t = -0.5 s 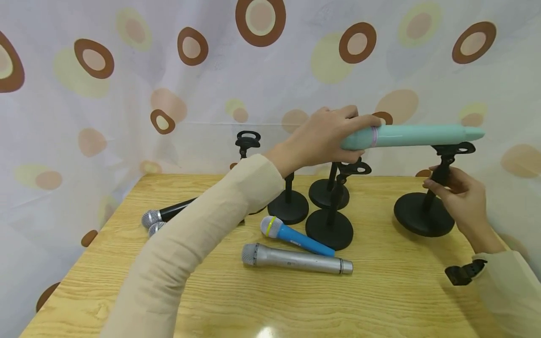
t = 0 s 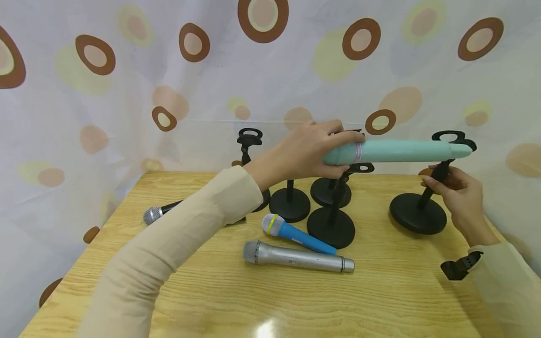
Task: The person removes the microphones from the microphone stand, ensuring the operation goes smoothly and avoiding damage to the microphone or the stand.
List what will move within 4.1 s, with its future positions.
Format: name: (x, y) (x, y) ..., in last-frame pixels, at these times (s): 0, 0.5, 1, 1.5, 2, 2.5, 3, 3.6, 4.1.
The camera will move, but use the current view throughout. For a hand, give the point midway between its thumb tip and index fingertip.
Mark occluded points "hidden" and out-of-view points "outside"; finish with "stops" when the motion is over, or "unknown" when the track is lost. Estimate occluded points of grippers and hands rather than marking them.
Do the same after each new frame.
mint green microphone: (394, 151) (374, 193) (355, 223) (351, 239) (364, 248) (386, 248) (395, 250) (398, 251) hidden
black microphone stand: (429, 189) (421, 184) (417, 188) (414, 187) (413, 187) (413, 186) (413, 187) (414, 186) hidden
left hand: (358, 157) (343, 192) (331, 218) (329, 234) (344, 242) (365, 241) (375, 242) (375, 246) unknown
right hand: (427, 174) (417, 174) (412, 176) (409, 177) (408, 177) (410, 177) stops

